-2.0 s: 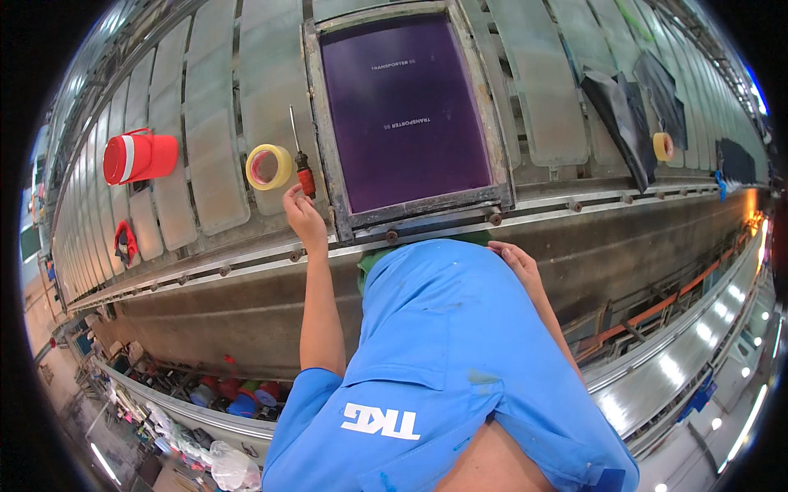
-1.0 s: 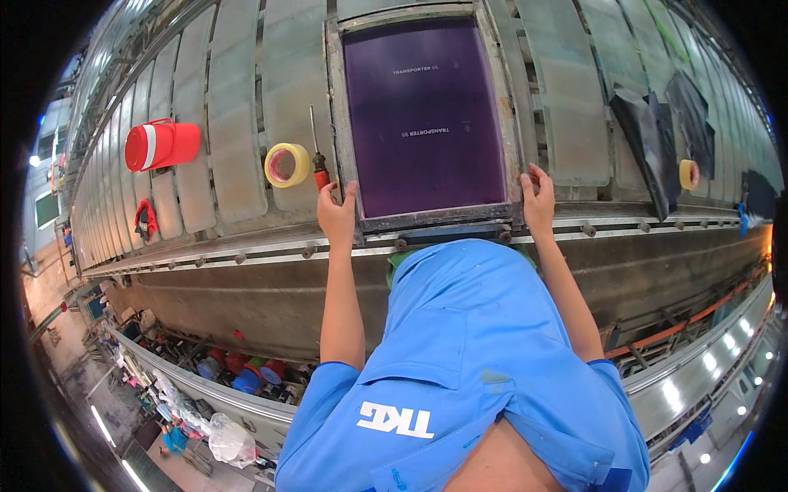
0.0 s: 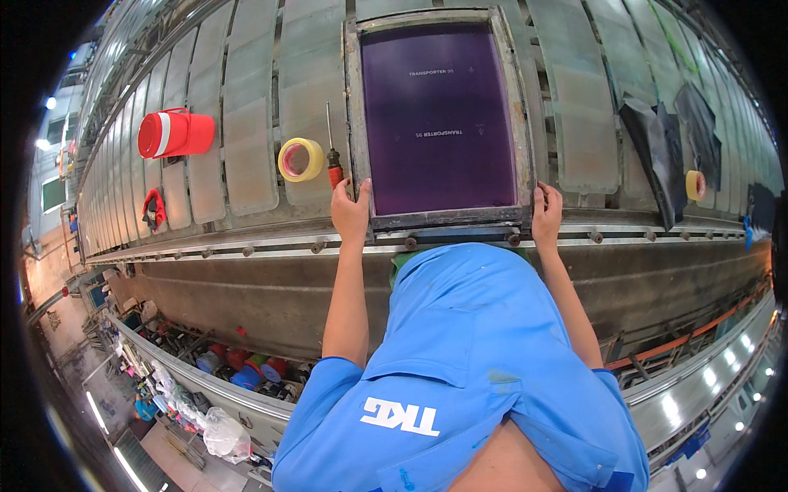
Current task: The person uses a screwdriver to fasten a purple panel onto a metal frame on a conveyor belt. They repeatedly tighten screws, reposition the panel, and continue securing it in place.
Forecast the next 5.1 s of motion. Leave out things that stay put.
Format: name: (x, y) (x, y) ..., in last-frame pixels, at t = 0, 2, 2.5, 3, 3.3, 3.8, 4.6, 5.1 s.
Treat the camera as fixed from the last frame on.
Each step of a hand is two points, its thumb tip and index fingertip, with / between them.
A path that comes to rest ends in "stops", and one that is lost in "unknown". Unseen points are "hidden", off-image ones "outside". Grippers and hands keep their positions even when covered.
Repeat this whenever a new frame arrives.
purple screen-printing frame: (436, 121) outside outside outside outside outside outside outside
right hand: (539, 190)/(540, 184) (633, 133)/(672, 102) (671, 117)/(680, 114) (658, 145)/(642, 130) (666, 148)/(655, 137) unknown

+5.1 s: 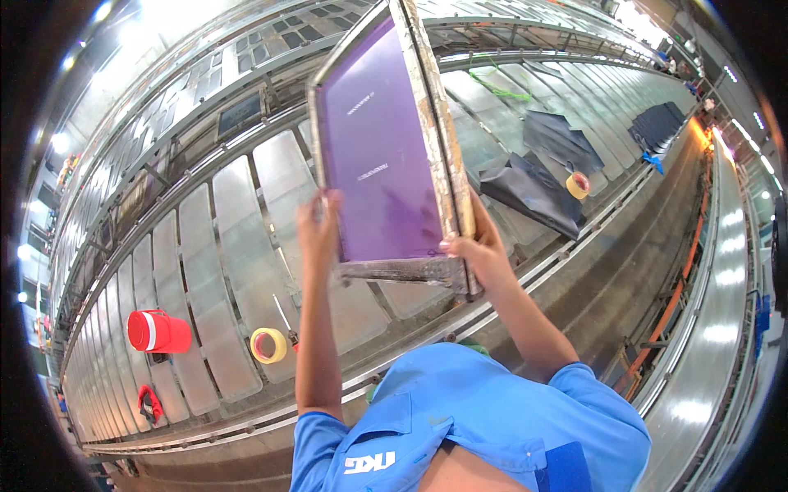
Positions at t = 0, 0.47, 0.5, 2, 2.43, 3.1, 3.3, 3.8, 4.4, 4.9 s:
purple screen-printing frame: (379, 150) (323, 200) (326, 204) (398, 327) stops
red-handled screwdriver: (289, 330) (289, 330) (289, 330) (289, 330) (289, 330) (376, 349) (449, 360) (513, 352) (540, 346) (523, 321)
small metal screw: hidden hidden hidden hidden hidden (341, 358) (382, 333) (458, 326) (499, 339) (482, 315)
left hand: (341, 197)/(323, 191) (331, 280)/(324, 263) (321, 290)/(317, 272) (304, 352)/(302, 343) (311, 402)/(310, 396) (336, 363)/(338, 356) (374, 334)/(379, 329) (448, 323)/(456, 327) (490, 336)/(496, 335) (485, 318)/(491, 311)
right hand: (448, 248)/(455, 186) (411, 266)/(398, 228) (424, 236)/(423, 203) (504, 274)/(495, 277) (314, 356)/(313, 340) (407, 362)/(399, 346) (479, 376)/(471, 348) (536, 376)/(531, 348) (568, 360)/(551, 342) (562, 329)/(542, 311)

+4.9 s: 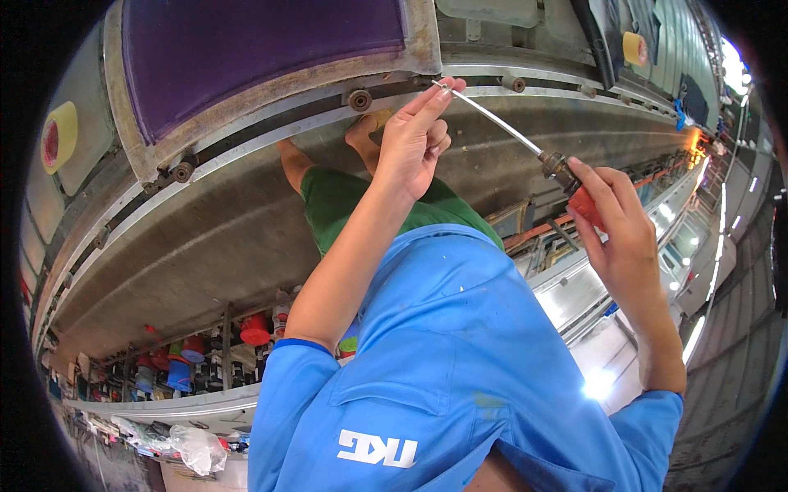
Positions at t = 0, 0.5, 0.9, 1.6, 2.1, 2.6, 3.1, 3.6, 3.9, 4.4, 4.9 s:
red-handled screwdriver: (542, 156) (543, 142) (545, 135) (537, 105) (540, 106) (529, 114) (526, 107) (521, 105) (537, 110) (545, 112) (481, 87)
left hand: (442, 92)/(454, 84) (451, 93)/(460, 86) (450, 93)/(458, 85) (444, 87)/(457, 82) (457, 82)/(476, 80) (460, 82)/(473, 85) (464, 74)/(476, 86) (466, 75)/(482, 86) (470, 71)/(489, 86) (491, 85)/(503, 95) (478, 38)/(478, 37)
right hand: (581, 215)/(578, 164) (595, 202)/(582, 144) (600, 195)/(585, 133) (615, 158)/(575, 101) (602, 123)/(604, 131) (591, 171)/(573, 108) (588, 187)/(572, 107) (581, 168)/(573, 97) (594, 129)/(584, 122) (614, 123)/(601, 128) (569, 155)/(517, 90)

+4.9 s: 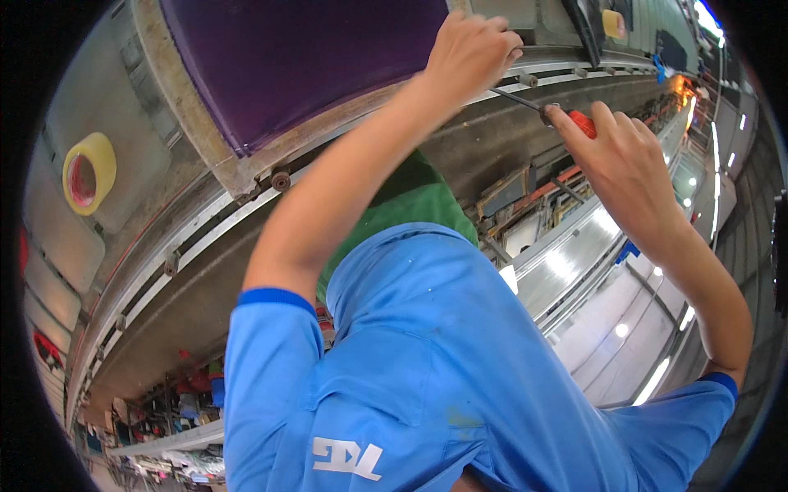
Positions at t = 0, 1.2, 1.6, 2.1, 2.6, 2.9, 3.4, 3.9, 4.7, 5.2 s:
purple screen-printing frame: (295, 52) (268, 44) (266, 36) (268, 28) (275, 14) (284, 4) (303, 0) outside outside outside
red-handled screwdriver: (543, 112) (561, 128) (555, 122) (561, 121) (561, 113) (559, 124) (560, 125) (556, 122) (552, 126) (551, 138)
left hand: (511, 54)/(509, 52) (495, 54)/(487, 53) (492, 57)/(482, 52) (496, 59)/(480, 51) (498, 59)/(479, 50) (499, 59)/(481, 51) (501, 60)/(481, 53) (499, 60)/(481, 53) (498, 59)/(480, 52) (511, 46)/(510, 40)
right hand: (590, 146)/(557, 108) (589, 153)/(586, 135) (579, 159)/(583, 130) (588, 154)/(593, 137) (589, 152)/(590, 119) (585, 147)/(583, 131) (583, 155)/(586, 139) (581, 154)/(586, 145) (570, 157)/(579, 125) (585, 136)/(558, 168)

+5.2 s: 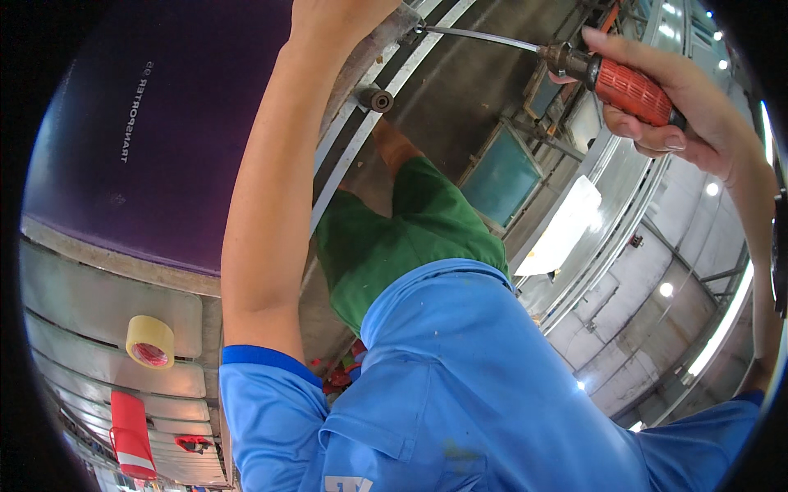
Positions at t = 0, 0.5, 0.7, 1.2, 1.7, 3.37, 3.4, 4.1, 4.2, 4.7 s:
purple screen-printing frame: (142, 135) (199, 187) stops
red-handled screwdriver: (549, 53) (561, 207) (476, 203) (436, 246) (439, 256) (409, 357) (410, 356) (411, 350) (404, 350) (425, 333)
small metal screw: hidden hidden hidden hidden hidden (315, 314) (315, 315) (331, 302) (325, 291) (335, 280)
left hand: outside (412, 87)/(402, 23) (437, 197)/(420, 153) (413, 243)/(406, 212) (420, 297)/(413, 267) (300, 318)/(311, 304) (301, 319)/(311, 305) (316, 302)/(329, 291) (312, 294)/(326, 282) (321, 287)/(335, 269)
right hand: (598, 34)/(582, 89) (534, 228)/(529, 187) (454, 222)/(457, 210) (439, 252)/(435, 242) (447, 283)/(430, 262) (438, 370)/(413, 357) (439, 371)/(416, 354) (431, 373)/(421, 343) (430, 372)/(419, 346) (457, 352)/(429, 340)

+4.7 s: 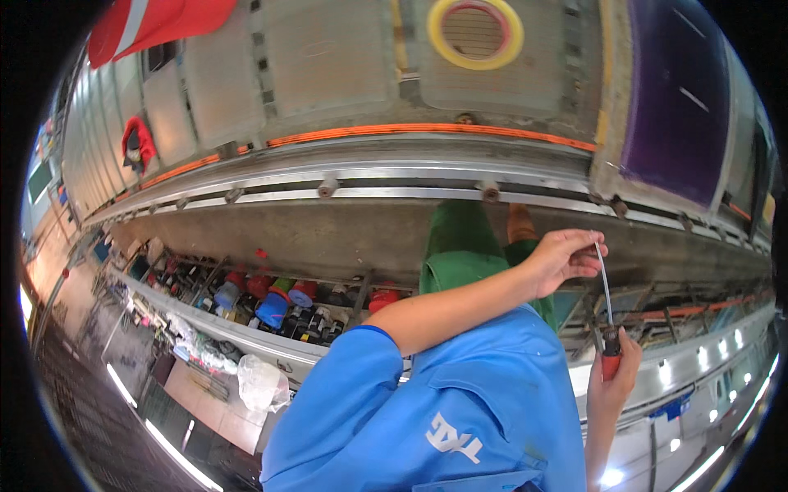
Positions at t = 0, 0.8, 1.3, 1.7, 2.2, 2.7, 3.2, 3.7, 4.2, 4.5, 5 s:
red-handled screwdriver: (609, 325) (597, 319) (632, 301) (638, 289) (646, 258) (645, 256) (645, 257) (651, 256) (650, 258) (663, 250) (660, 252)
small metal screw: (596, 241) (570, 225) (599, 204) (599, 203) (599, 199) stops
left hand: (588, 232)/(597, 237) (571, 228)/(584, 233) (601, 211)/(611, 212) (596, 205)/(606, 205) (593, 199)/(606, 199) (610, 216)/(626, 215) (619, 215)/(629, 216) (623, 208)/(630, 215) (620, 203)/(626, 211) (622, 200)/(627, 210) (622, 196)/(629, 204)
right hand: (602, 355)/(621, 327) (589, 356)/(612, 324) (626, 345)/(647, 308) (637, 335)/(653, 293) (666, 309)/(664, 264) (658, 302)/(667, 257) (663, 315)/(679, 273) (670, 304)/(686, 271) (675, 297)/(686, 268) (690, 285)/(704, 254) (693, 273)/(694, 252)

